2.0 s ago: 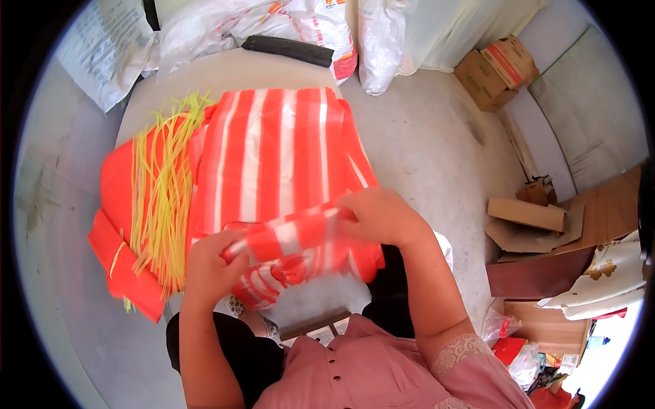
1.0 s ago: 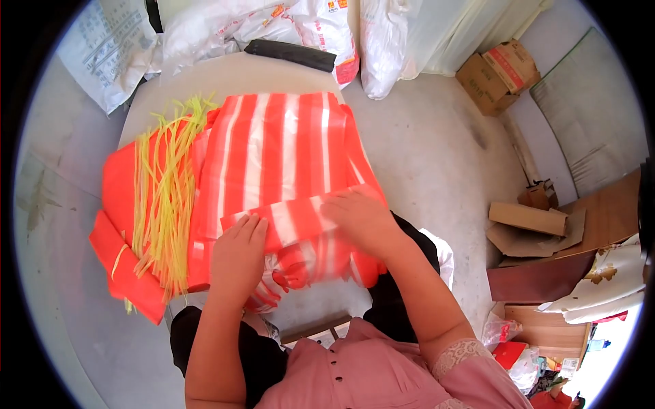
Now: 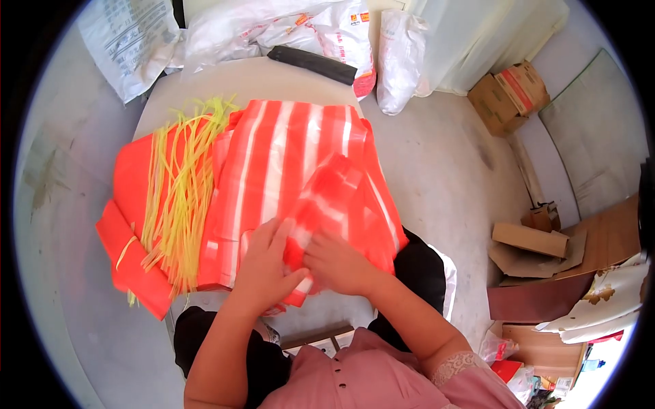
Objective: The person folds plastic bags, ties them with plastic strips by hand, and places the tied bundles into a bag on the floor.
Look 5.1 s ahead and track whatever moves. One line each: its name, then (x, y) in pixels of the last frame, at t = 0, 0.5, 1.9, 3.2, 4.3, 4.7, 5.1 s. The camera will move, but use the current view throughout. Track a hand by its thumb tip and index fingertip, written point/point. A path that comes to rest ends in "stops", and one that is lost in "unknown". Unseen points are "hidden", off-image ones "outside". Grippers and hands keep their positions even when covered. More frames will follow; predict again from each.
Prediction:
folded red and white striped plastic bags: (319, 220) (316, 212) (317, 222) (295, 223) (295, 223) (289, 234) (301, 238)
left hand: (296, 269)/(287, 223) (285, 267)/(296, 230) (284, 269)/(299, 235) (318, 314)/(318, 263) (191, 251)/(188, 254) (248, 259)/(249, 257) (296, 286)/(296, 269)
right hand: (316, 277)/(306, 261) (310, 256)/(312, 249) (311, 251)/(297, 213) (304, 239)/(314, 197) (292, 231)/(318, 173) (282, 224)/(315, 196) (297, 228)/(328, 197)

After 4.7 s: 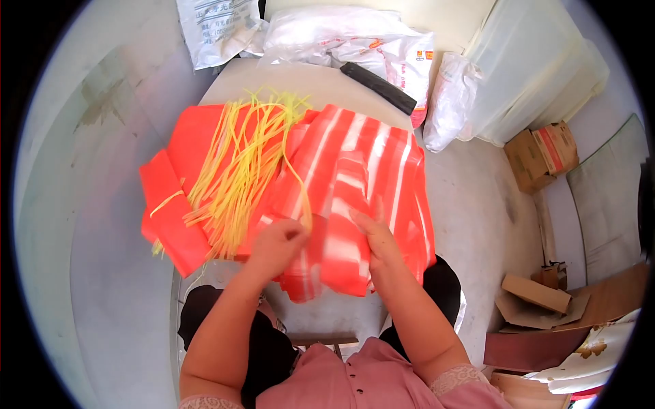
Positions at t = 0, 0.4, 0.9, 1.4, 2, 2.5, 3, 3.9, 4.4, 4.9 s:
folded red and white striped plastic bags: (347, 225) (356, 231) (369, 232) (377, 231) stops
yellow plastic tie strip: (294, 172) (296, 175) (301, 185) (336, 217) (401, 210) (361, 199) (360, 210) (379, 213) (380, 220) (371, 223)
left hand: (304, 237)/(304, 237) (342, 272)/(343, 258) (360, 238)/(349, 215) (366, 241)/(362, 229) (368, 244)/(362, 227) (345, 234)/(347, 216) (353, 220)/(353, 213) (371, 220)/(371, 217) (373, 219)/(372, 215) (356, 215)/(348, 216)
right hand: (351, 212)/(374, 200) (360, 219)/(384, 203) (380, 230)/(401, 209) (421, 245)/(423, 245) (418, 210)/(394, 209) (368, 225)/(364, 214) (362, 228)/(360, 217) (385, 228)/(381, 215) (386, 226)/(386, 225) (391, 231)/(391, 218)

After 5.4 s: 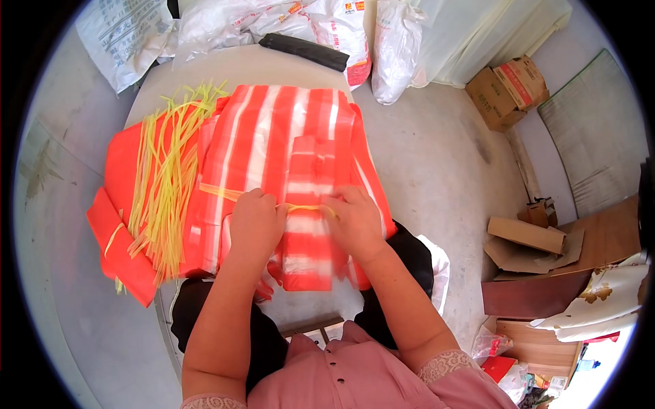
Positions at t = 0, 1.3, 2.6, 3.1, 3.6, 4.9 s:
yellow plastic tie strip: (301, 207) (309, 199) (305, 188) (304, 190) (300, 193) (296, 202)
left hand: (281, 205)/(270, 210) (288, 204)/(282, 177) (295, 211)/(291, 208) stops
right hand: (326, 208)/(326, 200) (300, 203)/(301, 209) (303, 213)/(298, 200) (304, 211)/(299, 197) (304, 210)/(298, 199) (308, 212)/(306, 207)

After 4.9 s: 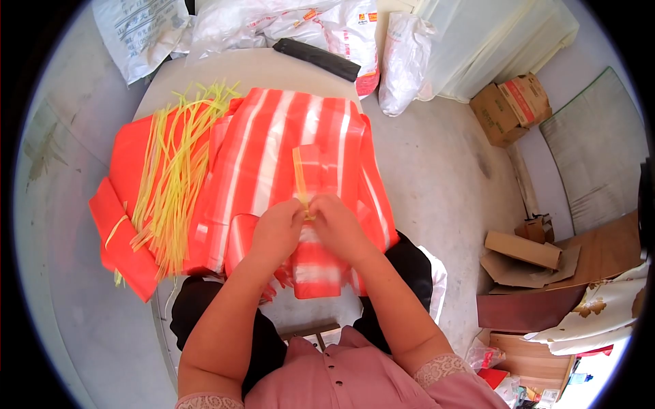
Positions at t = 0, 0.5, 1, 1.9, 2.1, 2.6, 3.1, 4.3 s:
yellow plastic tie strip: (306, 207) (308, 210) (309, 213) (309, 215) (308, 215) stops
left hand: (300, 214)/(299, 213) (302, 214)/(299, 213) (302, 214)/(298, 214) (302, 214)/(299, 213) (298, 212)/(296, 210) (289, 205)/(281, 207) (299, 234)/(296, 221) (312, 247)/(292, 217)
right hand: (317, 217)/(315, 212) (315, 218)/(313, 209) (317, 220)/(316, 213) (321, 224)/(319, 217) (324, 226)/(321, 220) (333, 234)/(333, 226) (334, 231)/(341, 207) (330, 219)/(334, 199)

